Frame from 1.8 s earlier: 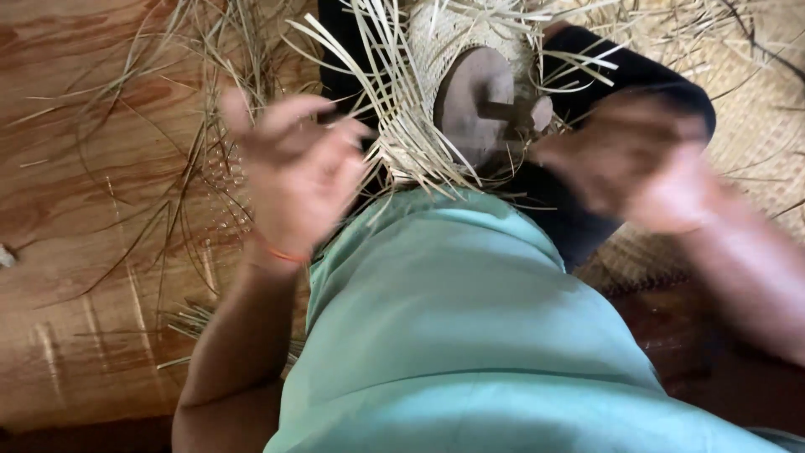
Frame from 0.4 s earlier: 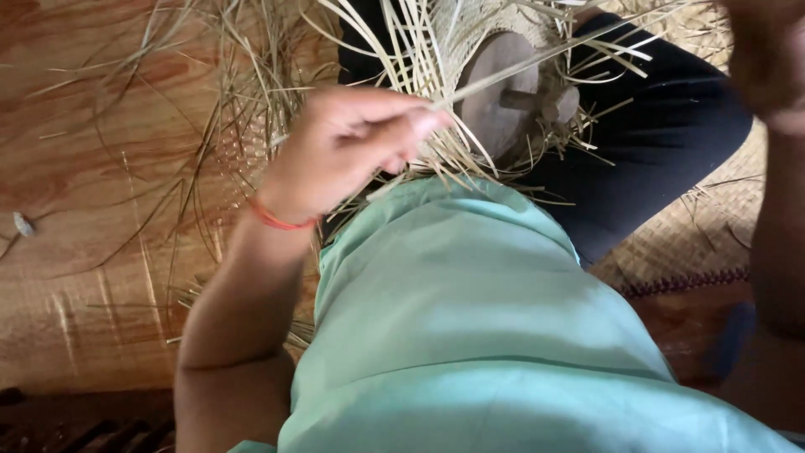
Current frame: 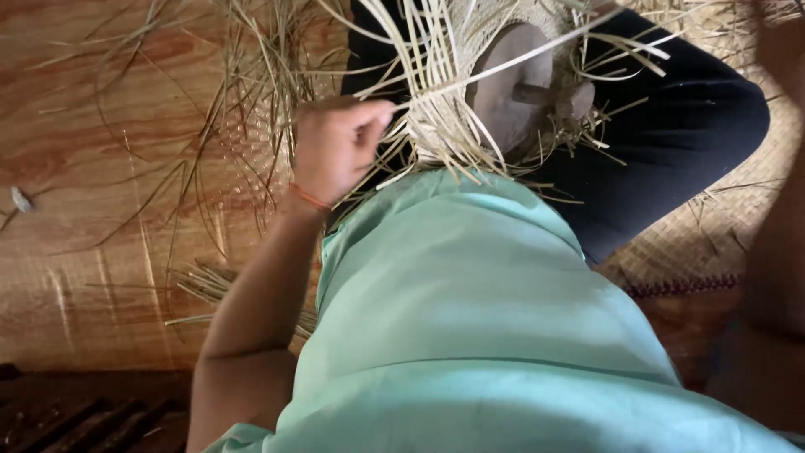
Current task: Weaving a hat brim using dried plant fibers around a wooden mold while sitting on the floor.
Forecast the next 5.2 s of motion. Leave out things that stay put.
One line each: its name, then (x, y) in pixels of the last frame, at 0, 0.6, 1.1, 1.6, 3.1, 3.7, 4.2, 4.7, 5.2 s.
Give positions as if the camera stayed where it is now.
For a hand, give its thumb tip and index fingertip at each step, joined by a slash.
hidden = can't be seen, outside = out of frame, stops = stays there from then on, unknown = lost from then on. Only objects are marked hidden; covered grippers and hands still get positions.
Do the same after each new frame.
woven straw hat on wooden mold: (493, 76) (482, 82) (462, 78) (468, 83) (474, 80) (468, 77) (470, 80) (475, 82) (485, 84)
long dried fiber strip: (491, 72) (422, 109) (430, 116) (417, 106) (413, 109) (421, 103) (426, 104) (415, 107) (422, 100)
left hand: (383, 122)/(398, 113) (379, 139)/(393, 122) (356, 176)/(367, 158) (366, 141)/(370, 122) (374, 132)/(380, 128) (408, 109)/(400, 106) (325, 94)/(324, 82) (400, 122)/(403, 113) (412, 110)/(415, 125)

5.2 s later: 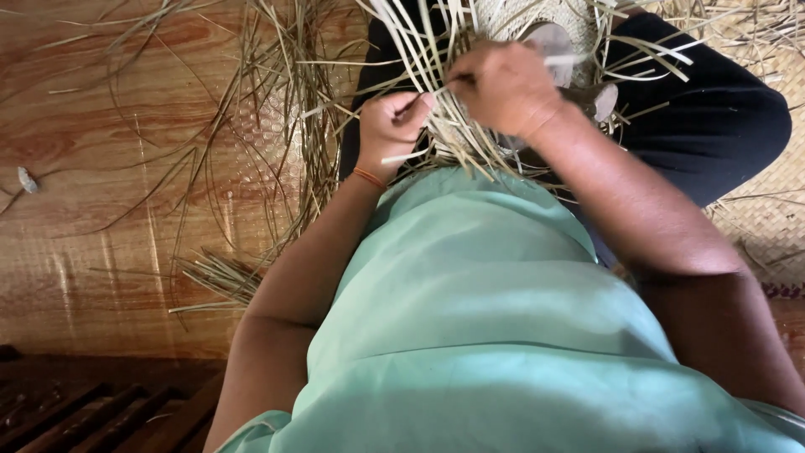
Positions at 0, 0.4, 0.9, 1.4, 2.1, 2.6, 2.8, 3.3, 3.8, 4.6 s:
long dried fiber strip: (438, 91) (466, 70) (440, 88) (435, 86) (427, 95) hidden hidden hidden hidden hidden
left hand: (427, 101)/(429, 116) (418, 104)/(424, 107) (423, 103)/(425, 103) (419, 105)/(423, 101) (422, 112)/(428, 101) (427, 98)/(430, 102) (430, 106)/(435, 96) (424, 99)/(429, 97) (429, 93)/(429, 101) (436, 101)/(441, 88)
right hand: (455, 77)/(456, 85) (582, 32)/(589, 31) (460, 90)/(458, 73) (457, 111)/(450, 81) (431, 98)/(436, 86) (460, 102)/(434, 103) (434, 72)/(447, 73) (450, 99)/(443, 99) (467, 109)/(437, 104) (451, 86)/(443, 74)

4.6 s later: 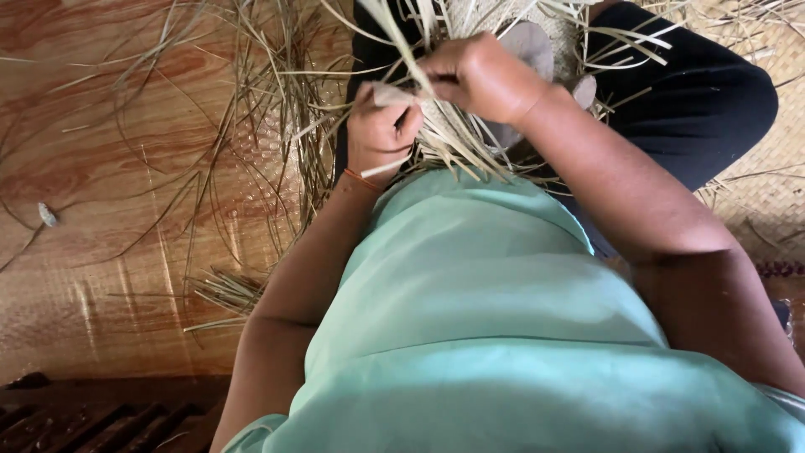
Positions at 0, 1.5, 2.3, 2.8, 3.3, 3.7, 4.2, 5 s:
left hand: (414, 106)/(418, 93) (417, 99)/(415, 100) (424, 96)/(418, 118) (420, 94)/(404, 121) (422, 99)/(413, 115) (434, 120)/(418, 130) (416, 71)/(407, 104) (437, 85)/(410, 110)
right hand: (427, 91)/(418, 79) (447, 6)/(462, 22) (459, 161)/(463, 170) (464, 253)/(491, 260) (644, 111)/(579, 149) (528, 198)/(493, 150) (444, 200)/(405, 172) (451, 65)/(458, 77)

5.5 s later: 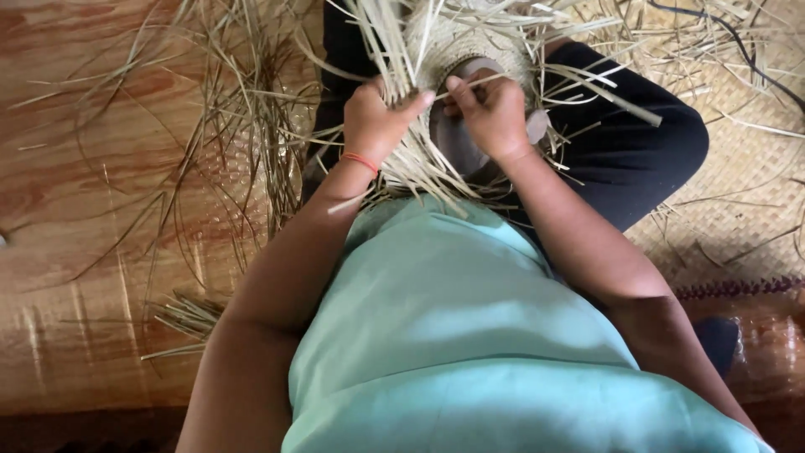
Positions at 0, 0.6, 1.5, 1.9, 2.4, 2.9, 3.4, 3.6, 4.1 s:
long dried fiber strip: (443, 96) (423, 94) (413, 111) (395, 122) (404, 112) (406, 111) hidden hidden hidden
left hand: (425, 98)/(403, 98) (411, 102)/(397, 98) (390, 124)/(384, 124) (380, 127)/(379, 125) (379, 128)/(378, 129) (379, 129)/(382, 128) (375, 132)/(377, 129) (378, 130)/(380, 127) (380, 129)/(384, 129)
right hand: (453, 85)/(455, 101) (430, 75)/(438, 97) (358, 180)/(353, 168) (412, 128)/(411, 126) (441, 128)/(450, 79) (425, 133)/(448, 77) (394, 133)/(380, 124) (403, 124)/(394, 115) (390, 119)/(394, 106)

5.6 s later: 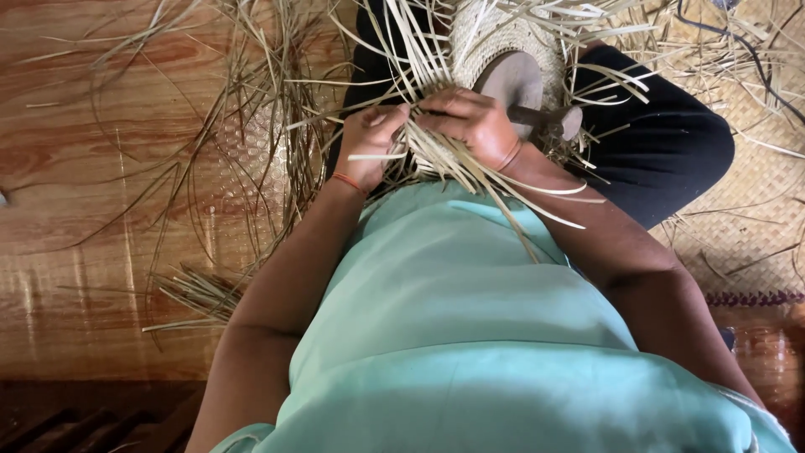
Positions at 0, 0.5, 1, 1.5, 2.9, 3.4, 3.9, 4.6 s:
left hand: (401, 111)/(406, 118) (400, 115)/(406, 114) (410, 114)/(410, 104) (405, 128)/(410, 119) (407, 114)/(410, 119) (403, 111)/(408, 111) (408, 109)/(414, 105) (408, 107)/(411, 103)
right hand: (428, 129)/(418, 121) (421, 125)/(418, 116) (413, 88)/(412, 67) (421, 108)/(423, 95) (425, 94)/(439, 19) (417, 112)/(414, 109) (413, 95)/(418, 92) (410, 103)/(416, 100)

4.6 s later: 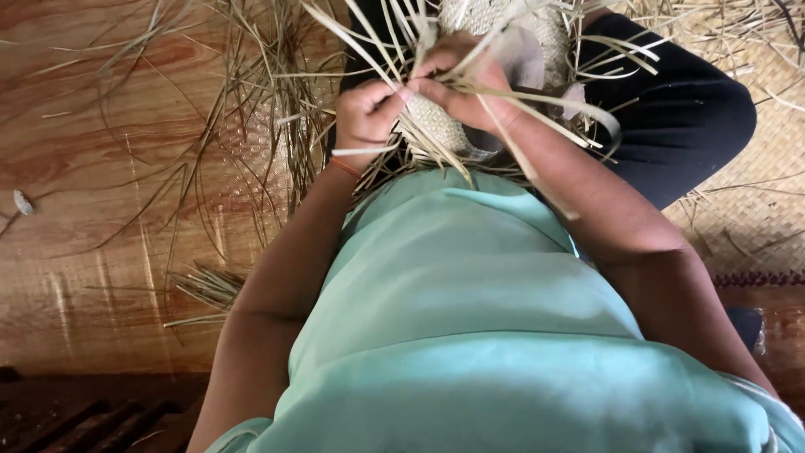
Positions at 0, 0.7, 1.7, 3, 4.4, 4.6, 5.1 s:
left hand: (406, 94)/(409, 91) (410, 93)/(416, 82) (414, 93)/(410, 104) (415, 96)/(415, 83) (414, 92)/(406, 101) (414, 94)/(413, 82) (413, 84)/(398, 103)
right hand: (407, 91)/(413, 86) (426, 83)/(429, 80) (413, 69)/(416, 56) (420, 87)/(410, 71) (412, 34)/(414, 18) (423, 81)/(425, 69) (430, 105)/(429, 95)

